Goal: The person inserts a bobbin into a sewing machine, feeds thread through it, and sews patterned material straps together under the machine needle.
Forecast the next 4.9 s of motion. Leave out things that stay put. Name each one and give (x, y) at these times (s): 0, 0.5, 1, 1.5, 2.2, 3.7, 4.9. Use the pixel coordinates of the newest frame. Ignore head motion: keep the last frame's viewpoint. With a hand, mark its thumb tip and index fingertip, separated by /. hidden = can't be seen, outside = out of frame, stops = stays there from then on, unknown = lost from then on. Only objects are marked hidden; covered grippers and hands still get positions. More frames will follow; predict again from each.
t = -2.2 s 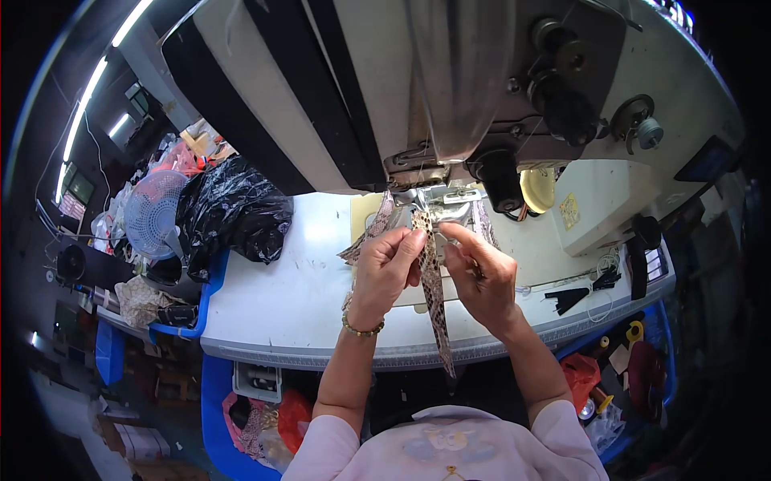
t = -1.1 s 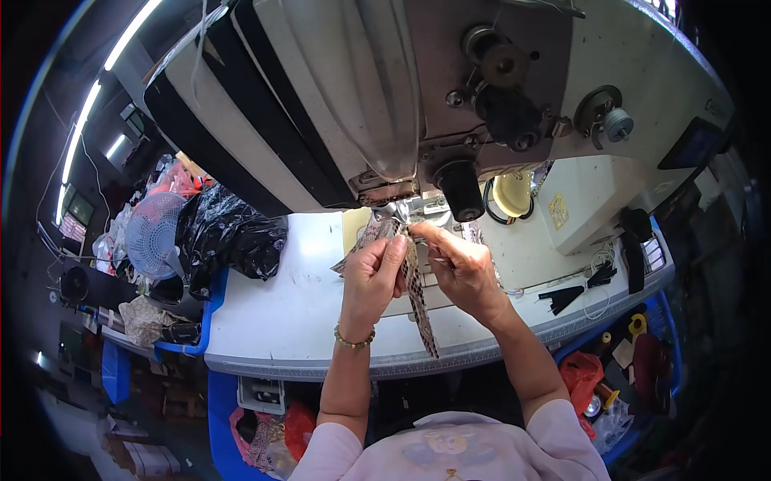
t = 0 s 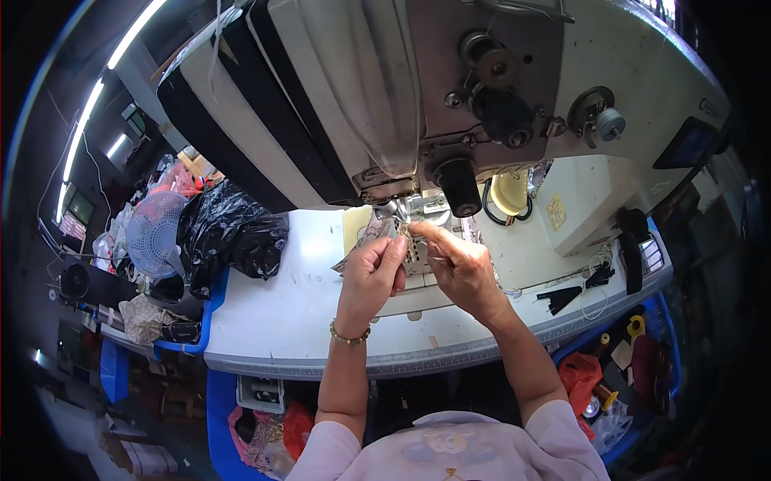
snakeskin-pattern strap: (406, 238) (398, 224) (380, 236) (406, 288) (414, 280) (406, 241) (354, 218)
left hand: (400, 239)/(404, 267) (390, 216)/(393, 235) (382, 220)/(384, 217) (390, 226)/(395, 235) (398, 240)/(403, 266) (398, 243)/(403, 270) (335, 202)/(336, 191)
right hand: (433, 253)/(418, 225) (434, 261)/(417, 227) (435, 264)/(416, 227) (433, 259)/(415, 223) (436, 257)/(415, 225) (435, 265)/(417, 225) (483, 240)/(481, 226)

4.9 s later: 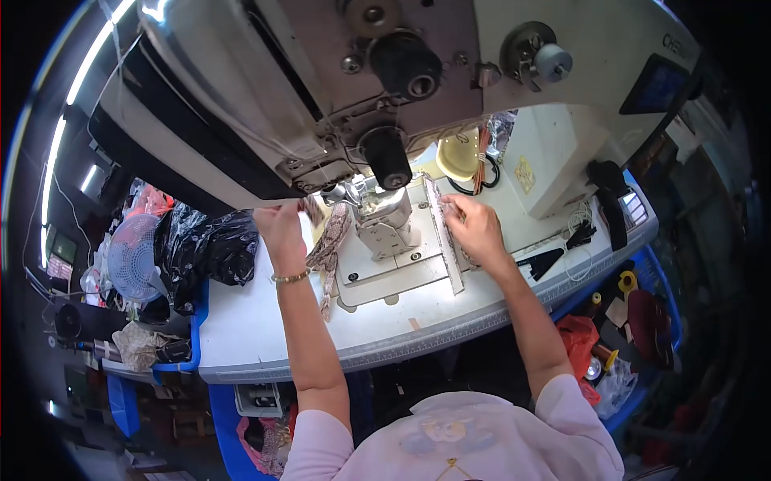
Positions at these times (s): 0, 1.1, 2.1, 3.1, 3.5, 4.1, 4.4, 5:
snakeskin-pattern strap: (443, 234) (396, 273) (376, 272) (379, 257) (373, 254) (383, 249) (385, 246) (376, 250)
bunch of snakeskin-pattern straps: (330, 237) (330, 237) (330, 237) (330, 237) (333, 220) (293, 136) (316, 148) (316, 148)
snakeskin-pattern strap: (329, 286) (329, 286) (329, 286) (329, 286) (329, 286) (329, 286) (329, 286) (269, 215)
left hand: (291, 196)/(291, 185) (376, 234)/(387, 243) (350, 212)/(362, 233) (353, 218)/(365, 244) (344, 242)/(321, 232) (296, 150)/(296, 148) (300, 166)/(280, 160) (308, 202)/(308, 208)
right hand: (449, 213)/(445, 199) (414, 274)/(412, 268) (397, 230)/(368, 203) (393, 232)/(368, 206) (384, 224)/(367, 208) (386, 228)/(379, 208) (386, 221)/(380, 208) (380, 232)/(373, 206)

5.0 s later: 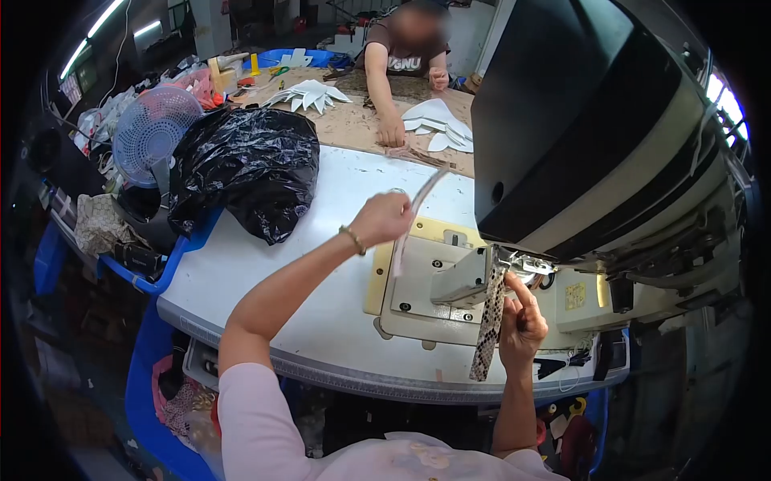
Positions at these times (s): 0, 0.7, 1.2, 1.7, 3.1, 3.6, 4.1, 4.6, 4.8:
snakeskin-pattern strap: (492, 313) (490, 322) (492, 314) (498, 302) hidden (479, 323) (486, 332) (488, 328) (489, 326)
left hand: (408, 212)/(400, 217) (498, 281)/(486, 311) (495, 290)/(485, 315) (498, 296)/(484, 321) (469, 246)/(467, 250) (488, 278)/(483, 287) (499, 277)/(493, 287) (499, 289)/(490, 308) (500, 286)/(494, 305)

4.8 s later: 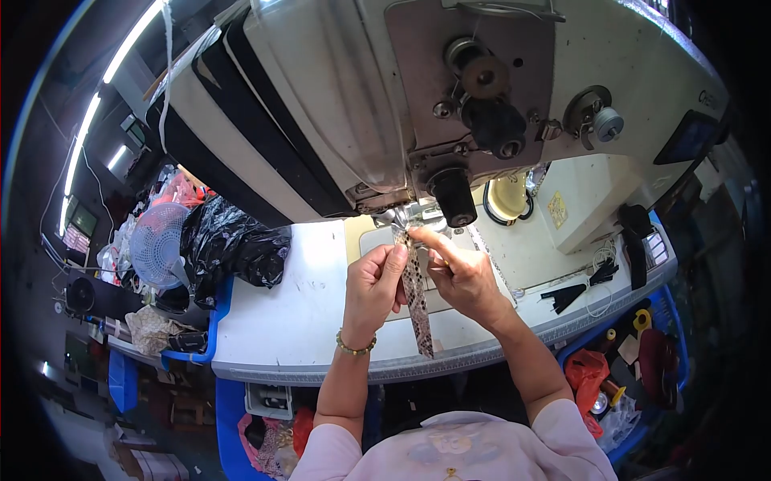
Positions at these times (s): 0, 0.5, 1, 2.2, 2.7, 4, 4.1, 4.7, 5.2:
snakeskin-pattern strap: (413, 286) (412, 275) (409, 258) hidden hidden hidden hidden hidden hidden
snakeskin-pattern strap: (488, 259) (488, 259) (488, 259) (488, 259) (488, 259) (492, 272) (493, 280) (448, 276) (420, 304)
left hand: (399, 247)/(411, 265) (398, 247)/(410, 265) (400, 253)/(410, 273) (384, 208)/(390, 207) (331, 173)/(344, 168) (404, 279)/(406, 274) (413, 283)/(416, 278) (443, 277)/(441, 275) (395, 247)/(408, 253)
right hand: (435, 263)/(417, 229) (437, 265)/(416, 229) (437, 265)/(416, 229) (438, 269)/(417, 232) (440, 272)/(421, 234) (488, 246)/(487, 240) (490, 244)/(489, 240) (452, 299)/(461, 294) (435, 261)/(417, 233)

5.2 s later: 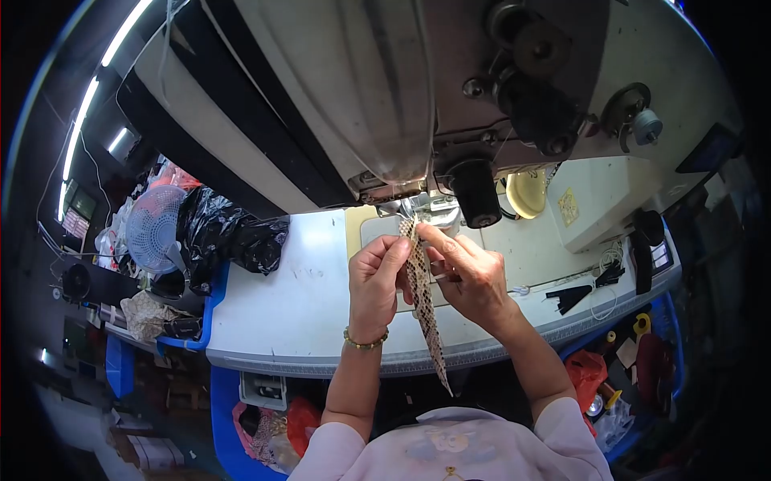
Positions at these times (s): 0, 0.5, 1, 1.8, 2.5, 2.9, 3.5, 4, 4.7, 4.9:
snakeskin-pattern strap: (424, 303) (425, 299) (421, 295) (418, 280) (412, 249) (408, 232) (396, 256) (386, 276) (410, 286) (418, 284)
left hand: (400, 239)/(414, 247) (399, 234)/(411, 246) (398, 236)/(415, 261) (404, 249)/(415, 276) (403, 258)/(414, 282) (397, 221)/(406, 247) (388, 209)/(396, 209) (392, 237)/(392, 244) (394, 227)/(401, 238) (396, 228)/(406, 239)

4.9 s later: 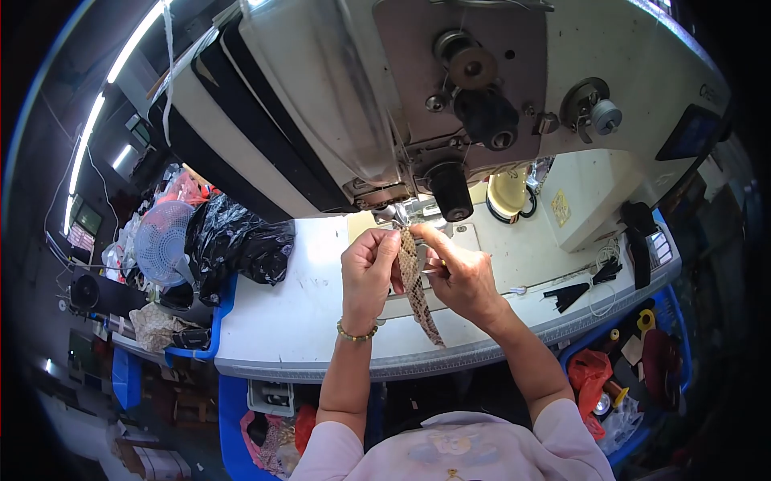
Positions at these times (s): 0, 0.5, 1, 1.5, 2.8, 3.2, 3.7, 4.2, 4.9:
snakeskin-pattern strap: (414, 284) (417, 285) (416, 274) (411, 259) hidden (323, 215) hidden hidden hidden
snakeskin strap with metal ornaments: hidden hidden hidden hidden hidden (326, 191) (326, 191) (307, 200) (358, 322)
yellow thread snips: (437, 268) (438, 266) (438, 267) (438, 269) hidden hidden hidden hidden (390, 332)
left hand: (391, 233)/(402, 243) (401, 250)/(413, 262) (401, 249)/(411, 272) (401, 252)/(412, 273) (393, 203)/(395, 207) (329, 225)/(320, 213) (340, 153)/(326, 143) (309, 212)/(307, 212) (340, 352)/(343, 356)
right hand: (437, 259)/(417, 225) (442, 262)/(416, 226) (441, 263)/(416, 227) (440, 264)/(416, 226) (436, 263)/(415, 234) (431, 261)/(416, 233) (436, 259)/(427, 234) (435, 257)/(431, 222) (382, 294)/(365, 307)

